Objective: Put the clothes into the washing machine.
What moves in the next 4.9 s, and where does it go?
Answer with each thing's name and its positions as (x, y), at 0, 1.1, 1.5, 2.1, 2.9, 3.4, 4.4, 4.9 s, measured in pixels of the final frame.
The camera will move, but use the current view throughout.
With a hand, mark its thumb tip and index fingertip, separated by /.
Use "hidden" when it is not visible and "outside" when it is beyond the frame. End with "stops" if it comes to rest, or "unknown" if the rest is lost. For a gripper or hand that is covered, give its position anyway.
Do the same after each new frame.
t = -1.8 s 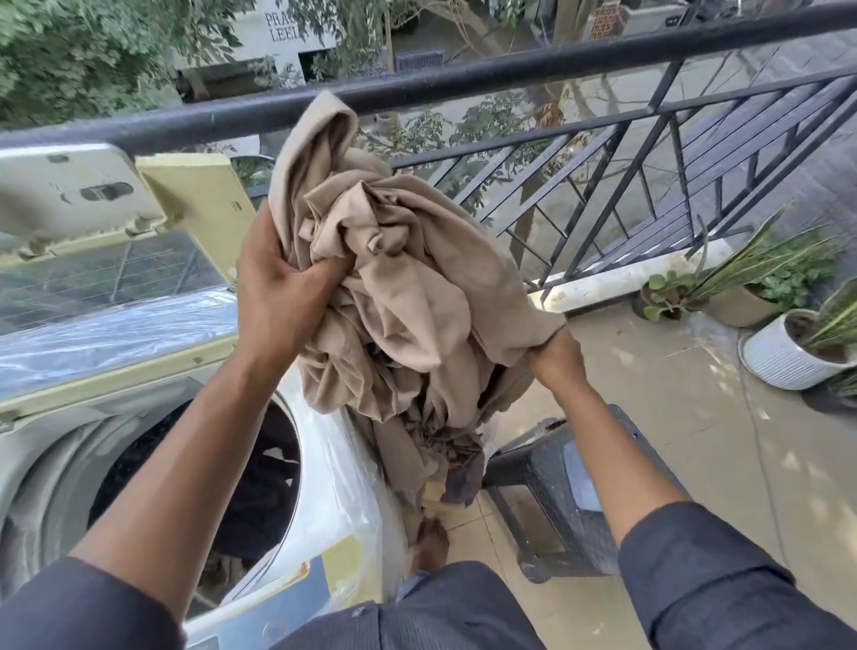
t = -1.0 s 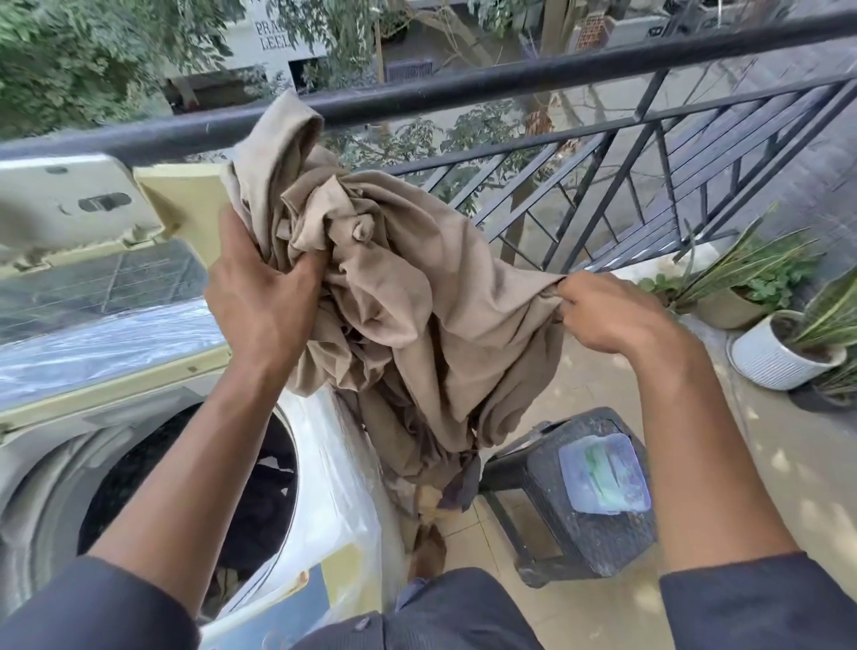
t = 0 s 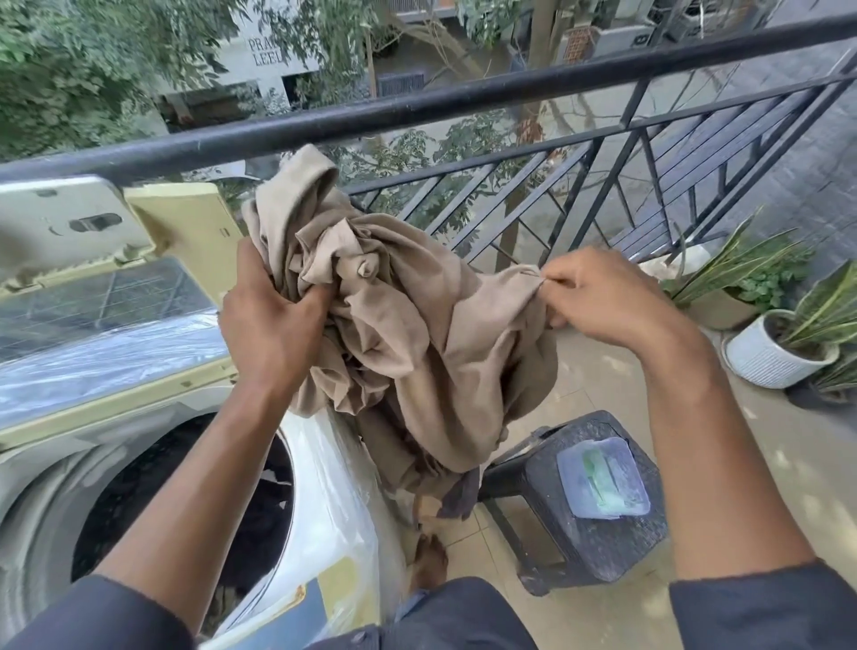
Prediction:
beige cloth: (408, 328) (415, 354) (397, 337) (404, 339) (408, 346) (409, 349) (410, 345) (417, 330)
left hand: (319, 273)/(280, 262) (411, 310)/(348, 263) (346, 300)/(306, 278) (318, 300)/(278, 277) (364, 294)/(314, 254) (386, 298)/(336, 255) (353, 304)/(309, 275) (367, 281)/(314, 253)
right hand: (541, 279)/(557, 294) (399, 266)/(386, 280) (453, 359)/(488, 381) (578, 381)/(581, 384) (460, 240)/(440, 259) (414, 297)/(393, 278) (522, 374)/(524, 337) (512, 268)/(484, 273)

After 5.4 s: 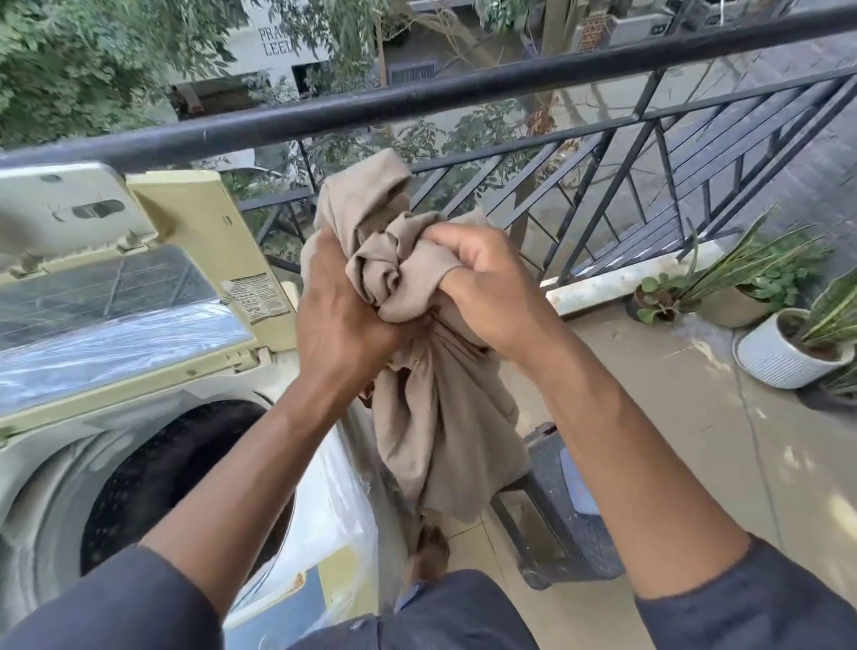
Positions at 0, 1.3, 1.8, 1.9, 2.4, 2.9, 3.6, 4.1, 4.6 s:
beige cloth: (428, 348) (419, 338) (416, 358) (415, 364) (426, 357) (422, 309) (416, 316) (451, 327) (431, 323)
left hand: (433, 307)/(361, 232) (383, 296)/(313, 258) (397, 302)/(351, 255) (434, 336)/(376, 261) (411, 304)/(363, 274) (384, 256)/(341, 237) (366, 268)/(300, 236) (401, 306)/(346, 242) (465, 356)/(373, 268)
right hand: (426, 270)/(422, 280) (510, 277)/(502, 310) (401, 286)/(391, 256) (397, 289)/(385, 256) (434, 267)/(399, 274) (482, 456)/(497, 430) (532, 399)/(522, 398) (515, 302)/(528, 311) (452, 313)/(463, 318)

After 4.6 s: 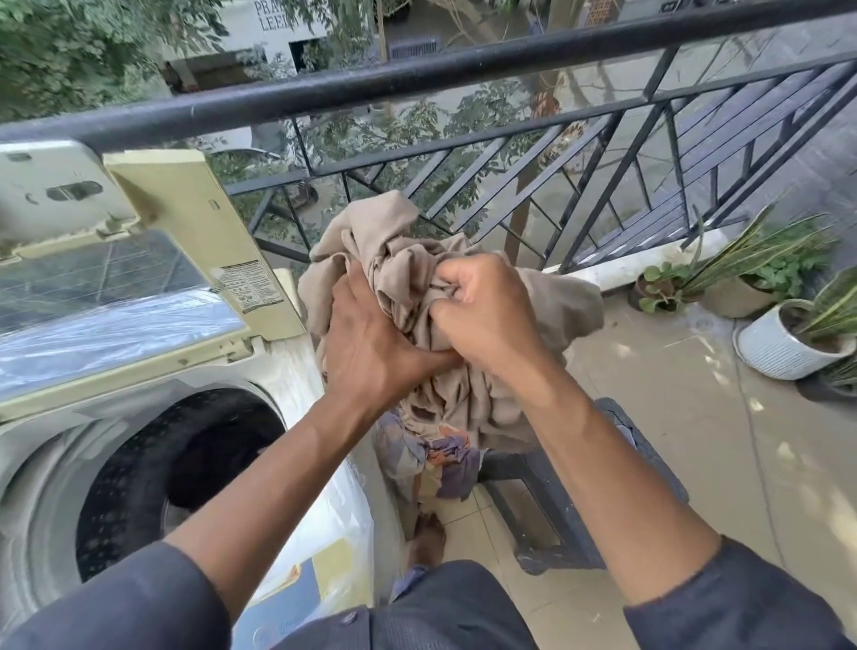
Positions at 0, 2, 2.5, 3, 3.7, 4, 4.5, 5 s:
beige cloth: (428, 315) (397, 406) (244, 434) (117, 458) (194, 518) (207, 500) stops
left hand: (464, 349)/(369, 256) (321, 383)/(285, 303) unknown

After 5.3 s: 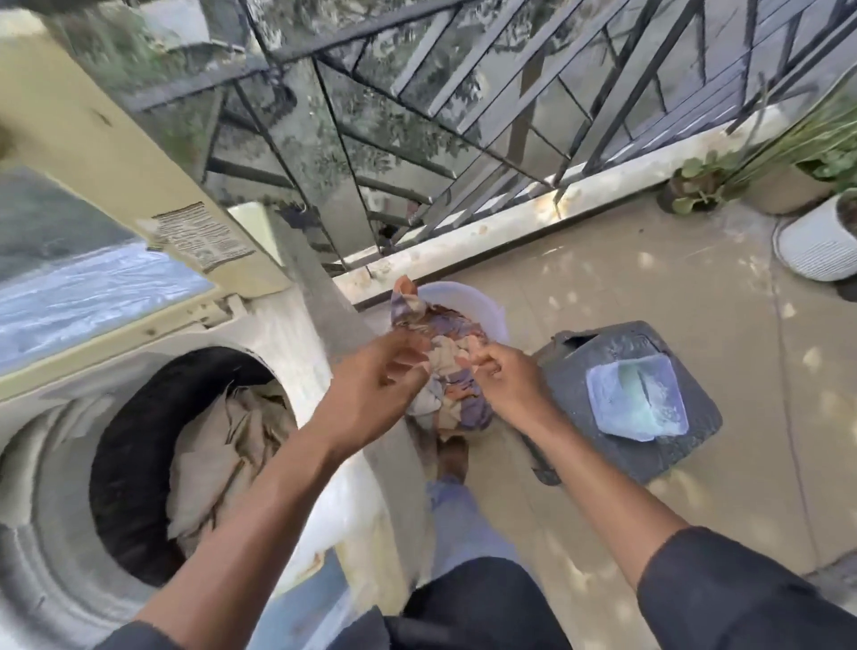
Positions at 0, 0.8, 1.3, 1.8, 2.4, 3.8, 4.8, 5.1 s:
purple, orange and cream patterned cloth: (445, 365) (444, 334) (443, 326) (443, 312) (449, 379) (516, 306) (426, 326) (417, 331)
left hand: (422, 364)/(432, 349) (451, 352)/(446, 342) (444, 354)/(435, 344) (414, 371)/(412, 338) (434, 306)/(442, 304) (295, 316)/(312, 288) (348, 294)/(351, 219) (459, 337)/(462, 261)
right hand: (477, 371)/(467, 365) (435, 380)/(440, 388) (450, 369)/(450, 380) (443, 334)/(444, 344) (486, 353)/(500, 368) (763, 196)/(675, 165) (520, 275)/(491, 285) (445, 272)/(357, 209)

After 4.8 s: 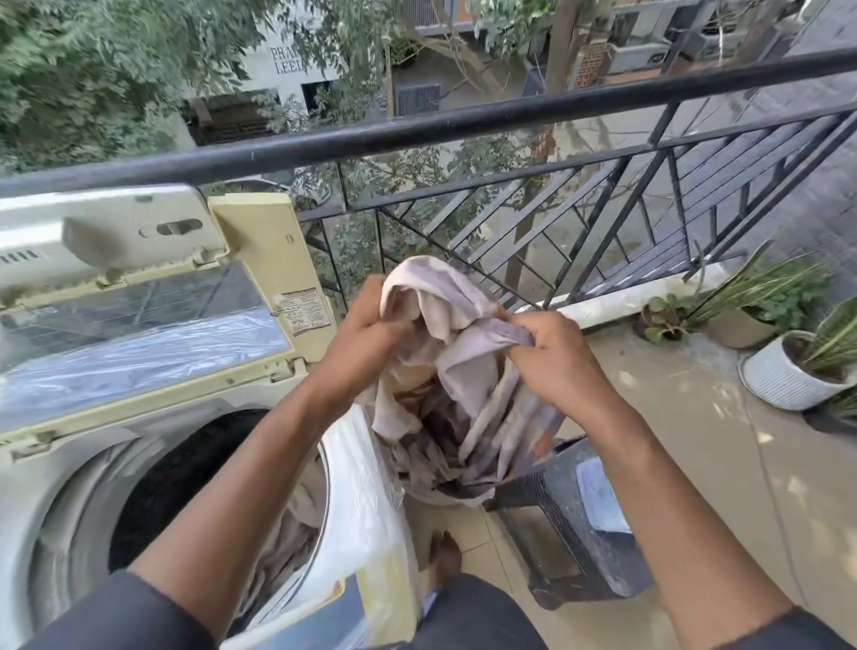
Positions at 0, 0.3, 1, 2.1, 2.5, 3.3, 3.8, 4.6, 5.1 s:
purple, orange and cream patterned cloth: (455, 375) (453, 372) (485, 322) (490, 340) (480, 354) (464, 351) (488, 330) (454, 319) (474, 344)
left hand: (414, 343)/(416, 303) (477, 383)/(482, 333) (468, 316)/(485, 313) (488, 367)/(487, 335) (475, 329)/(483, 339) (440, 305)/(436, 313) (488, 358)/(473, 336) (440, 291)/(455, 295) (411, 327)/(396, 341)
right hand: (517, 347)/(499, 350) (476, 330)/(434, 292) (440, 422)/(460, 435) (558, 217)/(528, 229) (523, 349)/(552, 300) (543, 385)/(532, 392) (546, 283)/(529, 281) (483, 440)/(504, 414) (573, 374)/(565, 368)

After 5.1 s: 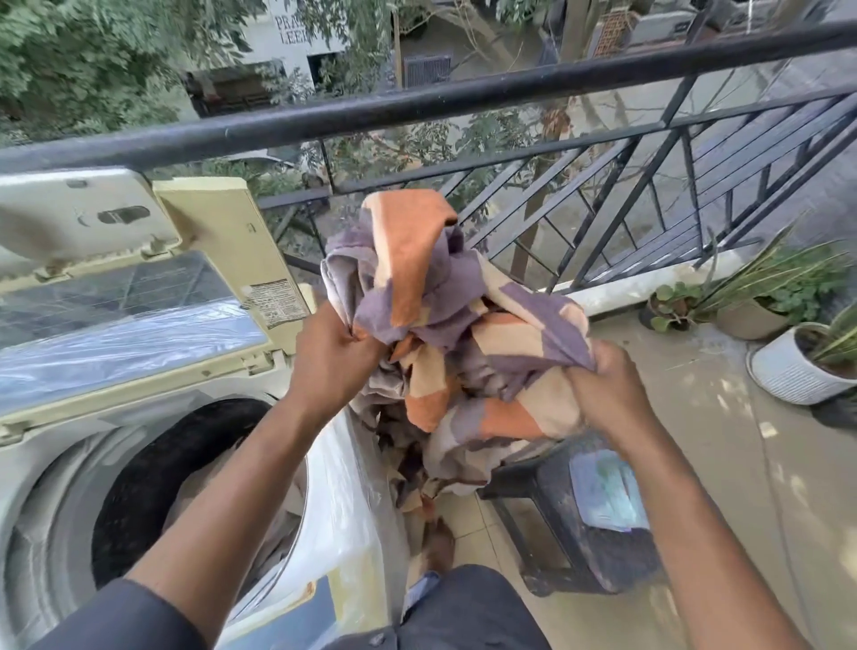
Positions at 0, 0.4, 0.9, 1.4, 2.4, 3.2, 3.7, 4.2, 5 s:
purple, orange and cream patterned cloth: (455, 342) (438, 338) (445, 310) (425, 302) (441, 324) (413, 252) (405, 271) (403, 298) (433, 354)
left hand: (386, 325)/(370, 339) (479, 386)/(459, 323) (451, 288)/(437, 266) (416, 265)/(381, 234) (431, 294)/(410, 266) (377, 222)/(377, 208) (371, 245)/(373, 228) (359, 276)/(363, 261) (451, 351)/(442, 321)
right hand: (561, 374)/(554, 367) (465, 333)/(459, 327) (474, 442)/(499, 395) (504, 418)/(509, 422) (512, 272)/(506, 277) (451, 419)/(462, 421) (433, 432)/(448, 433) (510, 415)/(500, 409) (388, 318)/(360, 293)

